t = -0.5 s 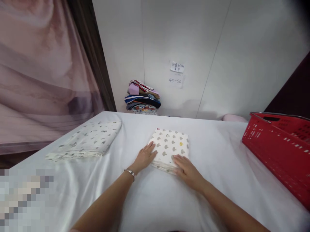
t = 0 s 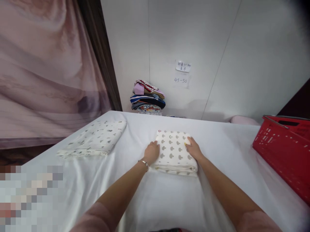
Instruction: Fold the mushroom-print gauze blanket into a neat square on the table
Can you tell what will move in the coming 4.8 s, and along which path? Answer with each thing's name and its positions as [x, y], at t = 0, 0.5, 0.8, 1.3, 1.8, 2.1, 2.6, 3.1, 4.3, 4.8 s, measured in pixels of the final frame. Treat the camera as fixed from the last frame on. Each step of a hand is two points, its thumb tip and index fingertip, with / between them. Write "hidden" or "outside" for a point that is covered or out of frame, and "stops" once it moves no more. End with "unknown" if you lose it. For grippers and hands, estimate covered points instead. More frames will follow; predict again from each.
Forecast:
folded mushroom-print gauze blanket: [174, 151] [174, 154] [174, 154] [174, 152] [175, 153] [175, 153] [174, 152] [177, 152] [177, 154] [177, 158]
left hand: [158, 145]/[157, 144] [167, 146]/[165, 140] [166, 146]/[164, 140] [163, 149]/[161, 142] [159, 159]/[156, 149] [158, 159]/[156, 149] [154, 156]/[151, 148] [157, 156]/[155, 148] [154, 158]/[155, 148] [146, 202]/[150, 188]
right hand: [187, 144]/[186, 138] [174, 143]/[176, 138] [175, 143]/[176, 138] [188, 160]/[188, 153] [192, 164]/[190, 156] [192, 164]/[191, 156] [192, 163]/[192, 155] [196, 160]/[197, 154] [197, 164]/[200, 154] unknown

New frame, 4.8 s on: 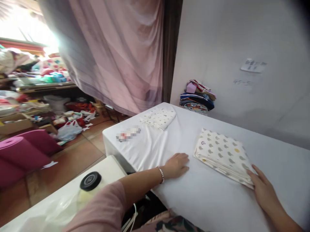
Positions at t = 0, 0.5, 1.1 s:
left hand: [188, 168]/[192, 161] [196, 144]/[190, 139] [200, 144]/[197, 139]

